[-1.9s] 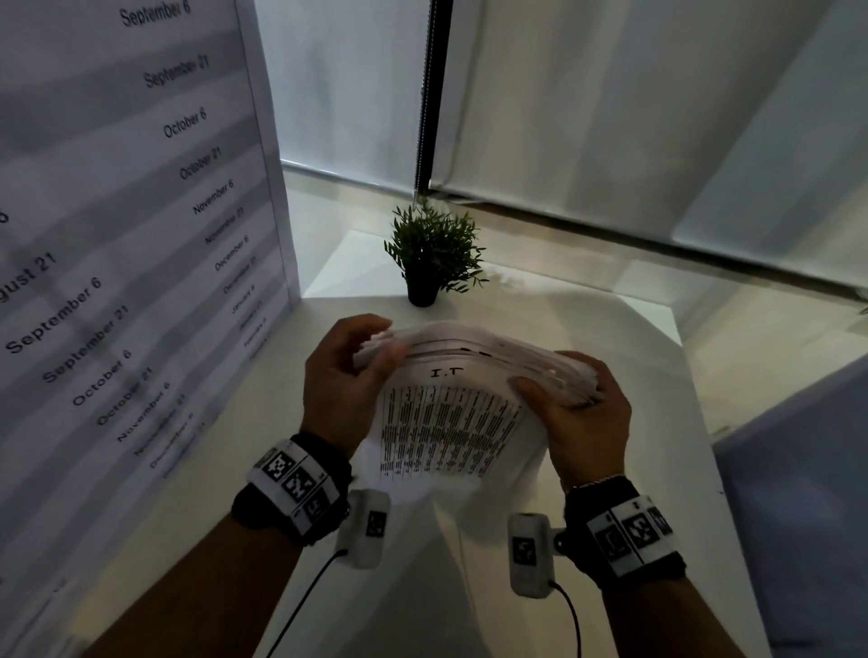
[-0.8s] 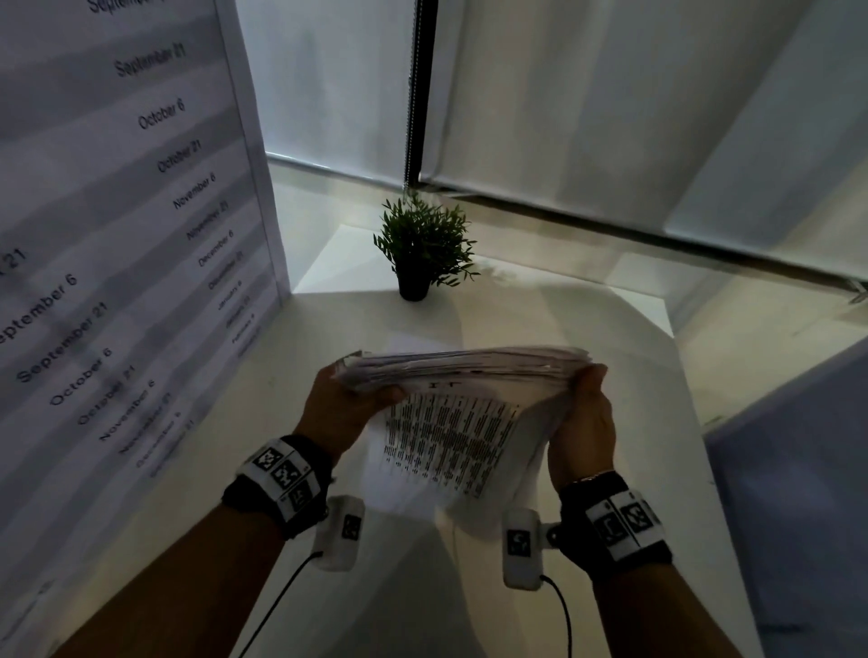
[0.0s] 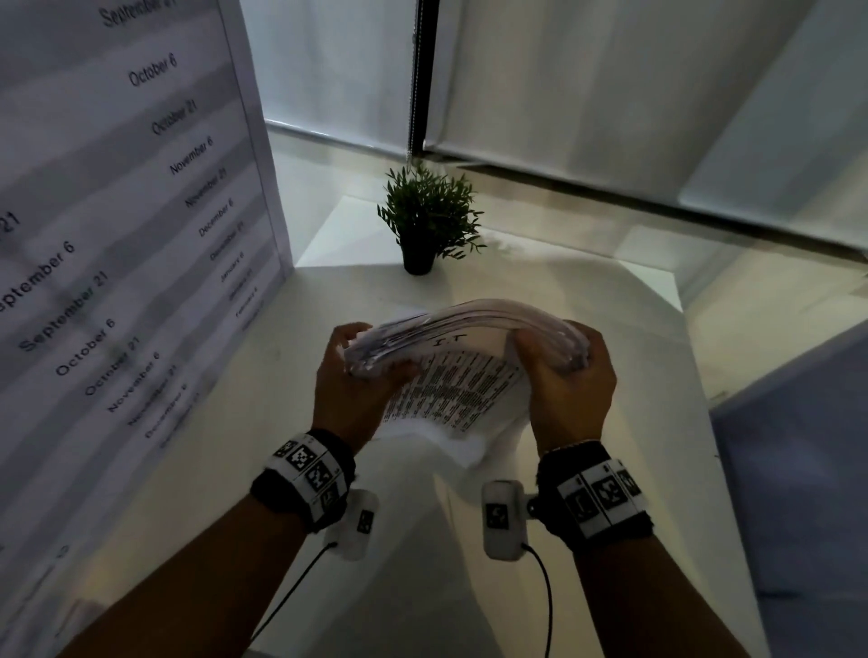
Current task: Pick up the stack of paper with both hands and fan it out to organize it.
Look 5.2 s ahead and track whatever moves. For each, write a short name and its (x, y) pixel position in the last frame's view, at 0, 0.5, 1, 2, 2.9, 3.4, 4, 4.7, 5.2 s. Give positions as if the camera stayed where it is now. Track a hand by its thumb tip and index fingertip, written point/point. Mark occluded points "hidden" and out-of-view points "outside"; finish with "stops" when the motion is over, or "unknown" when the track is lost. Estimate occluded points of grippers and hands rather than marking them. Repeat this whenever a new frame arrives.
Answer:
left hand: (418, 366)/(386, 334) (419, 349)/(406, 317) (391, 320)/(387, 305) (432, 273)/(413, 259) (396, 267)/(362, 255) (386, 270)/(373, 263) (413, 318)/(399, 309) (398, 284)/(388, 276) (405, 275)/(401, 271)
right hand: (521, 334)/(549, 325) (558, 310)/(554, 310) (510, 347)/(555, 320) (520, 357)/(544, 339) (522, 351)/(543, 338) (530, 345)/(542, 335) (554, 339)/(564, 331) (574, 325)/(572, 316) (574, 312)/(570, 312)

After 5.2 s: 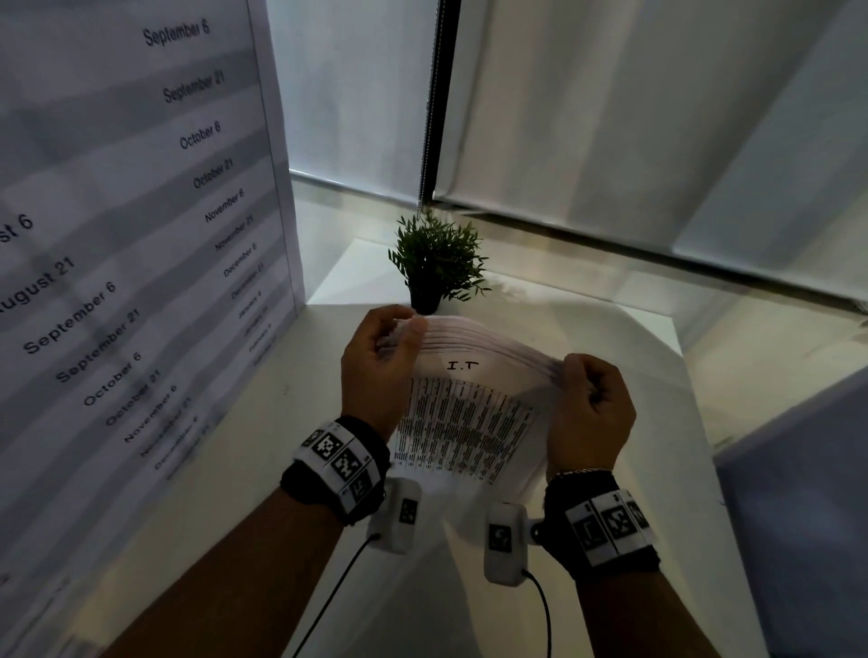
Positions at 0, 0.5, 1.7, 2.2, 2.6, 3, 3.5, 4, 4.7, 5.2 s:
stack of printed paper: (472, 407) (478, 406) (472, 411) (468, 433) (471, 419) (468, 420) (471, 408) (456, 413) (456, 409) (463, 411)
left hand: (418, 320)/(414, 316) (441, 363)/(433, 345) (424, 334)/(411, 311) (429, 421)/(427, 398) (433, 411)/(428, 372) (429, 406)/(425, 376) (423, 377)/(419, 359) (382, 322)/(372, 309) (401, 312)/(404, 317) (422, 396)/(404, 338)
right hand: (575, 358)/(572, 358) (533, 390)/(559, 376) (531, 400)/(544, 388) (556, 386)/(575, 381) (573, 363)/(576, 355) (577, 355)/(583, 345) (526, 401)/(548, 395) (505, 419)/(540, 383) (508, 405)/(519, 391) (519, 396)/(531, 379)

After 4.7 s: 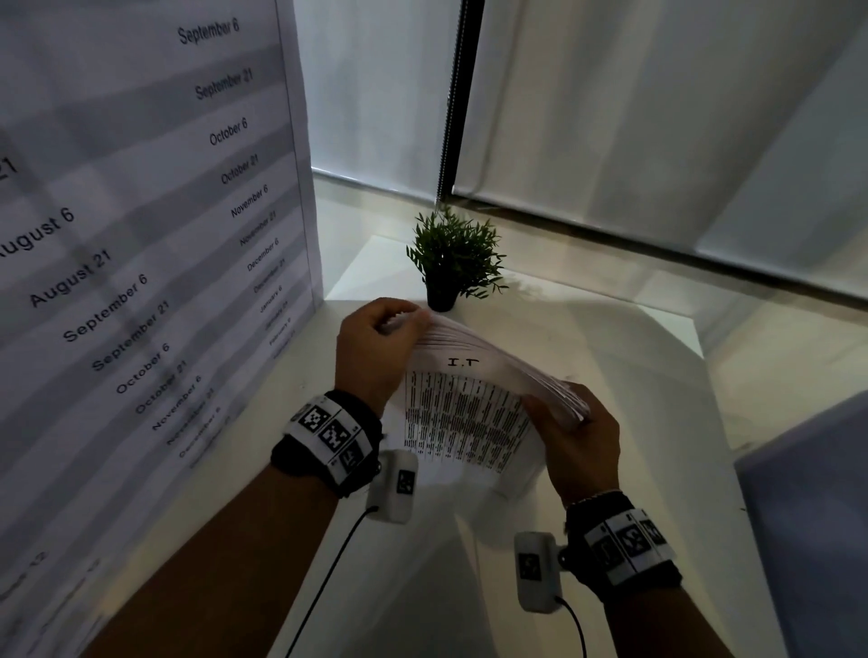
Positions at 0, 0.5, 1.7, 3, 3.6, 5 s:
stack of printed paper: (475, 404) (482, 407) (502, 423) (489, 409) (499, 351) (511, 439)
left hand: (422, 307)/(424, 312) (443, 390)/(423, 333) (440, 355)/(430, 333) (510, 372)/(494, 362) (400, 370)/(416, 356) (456, 404)/(455, 369)
right hand: (527, 402)/(538, 389) (537, 393)/(550, 376) (621, 379)/(612, 367) (519, 383)/(530, 381) (576, 385)/(578, 362) (623, 409)/(622, 411)

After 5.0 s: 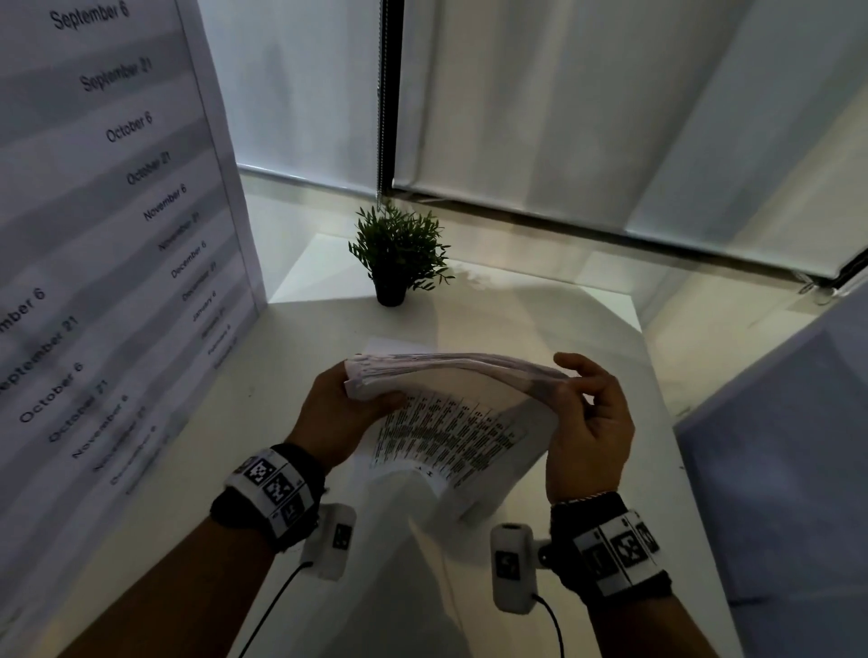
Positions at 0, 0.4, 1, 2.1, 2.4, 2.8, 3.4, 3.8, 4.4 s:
stack of printed paper: (456, 426) (451, 425) (452, 425) (443, 419) (444, 423) (418, 419) (428, 389) (444, 418) (455, 421)
left hand: (400, 397)/(397, 362) (411, 396)/(415, 365) (407, 381)/(402, 357) (409, 385)/(386, 368) (405, 415)/(382, 373) (378, 378)/(369, 380) (371, 370)/(353, 350) (393, 415)/(376, 375) (407, 420)/(400, 387)
right hand: (558, 385)/(557, 388) (548, 364)/(562, 360) (547, 375)/(569, 355) (496, 398)/(514, 377) (481, 416)/(511, 387) (483, 421)/(483, 421) (466, 440)/(479, 427) (471, 443)/(487, 422) (506, 403)/(545, 363)

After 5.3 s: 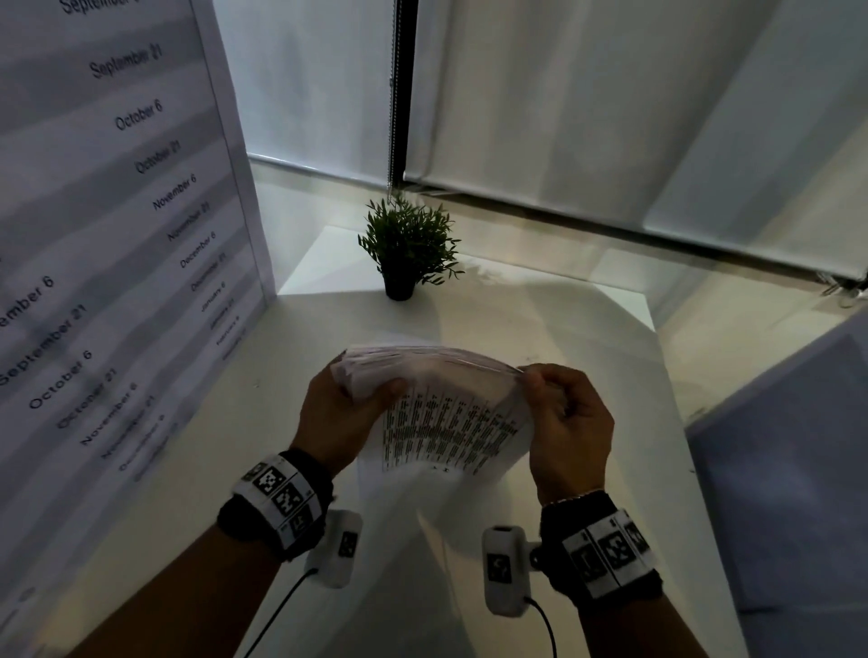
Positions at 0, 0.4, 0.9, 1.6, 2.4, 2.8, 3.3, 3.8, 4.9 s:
stack of printed paper: (445, 412) (444, 411) (439, 406) (444, 402) (467, 416) (467, 412) (470, 405) (458, 401) (461, 416)
left hand: (408, 381)/(395, 356) (354, 341)/(379, 334) (327, 364)/(352, 331) (404, 410)/(335, 313) (415, 409)/(414, 369) (421, 412)/(420, 362) (419, 398)/(420, 359) (419, 372)/(418, 355) (417, 396)/(406, 354)
right hand: (526, 378)/(532, 369) (550, 366)/(547, 349) (485, 408)/(513, 379) (489, 412)/(512, 384) (576, 354)/(563, 343) (572, 347)/(575, 332) (616, 362)/(571, 341) (508, 391)/(528, 366) (592, 376)/(565, 358)

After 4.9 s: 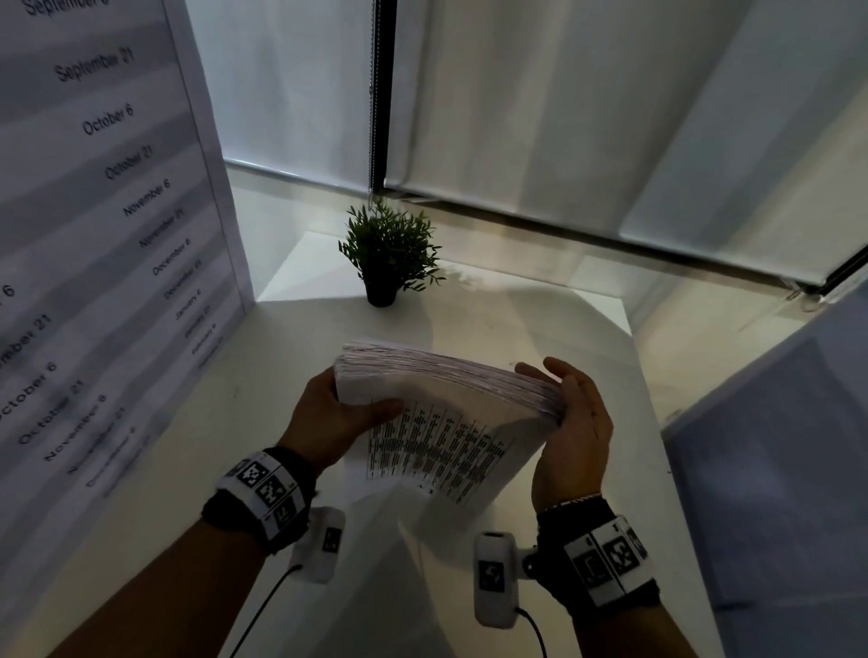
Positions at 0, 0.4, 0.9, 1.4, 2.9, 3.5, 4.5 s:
stack of printed paper: (441, 423) (443, 423) (444, 418) (441, 417) (444, 413) (440, 414) (457, 434)
left hand: (397, 404)/(386, 362) (400, 407)/(390, 363) (401, 407)/(396, 366) (401, 402)/(396, 360) (385, 374)/(369, 357) (320, 364)/(351, 349) (403, 375)/(390, 356)
right hand: (569, 381)/(542, 364) (585, 413)/(540, 371) (563, 397)/(567, 357) (560, 371)/(552, 348) (472, 426)/(518, 388) (473, 442)/(499, 410) (520, 400)/(543, 374)

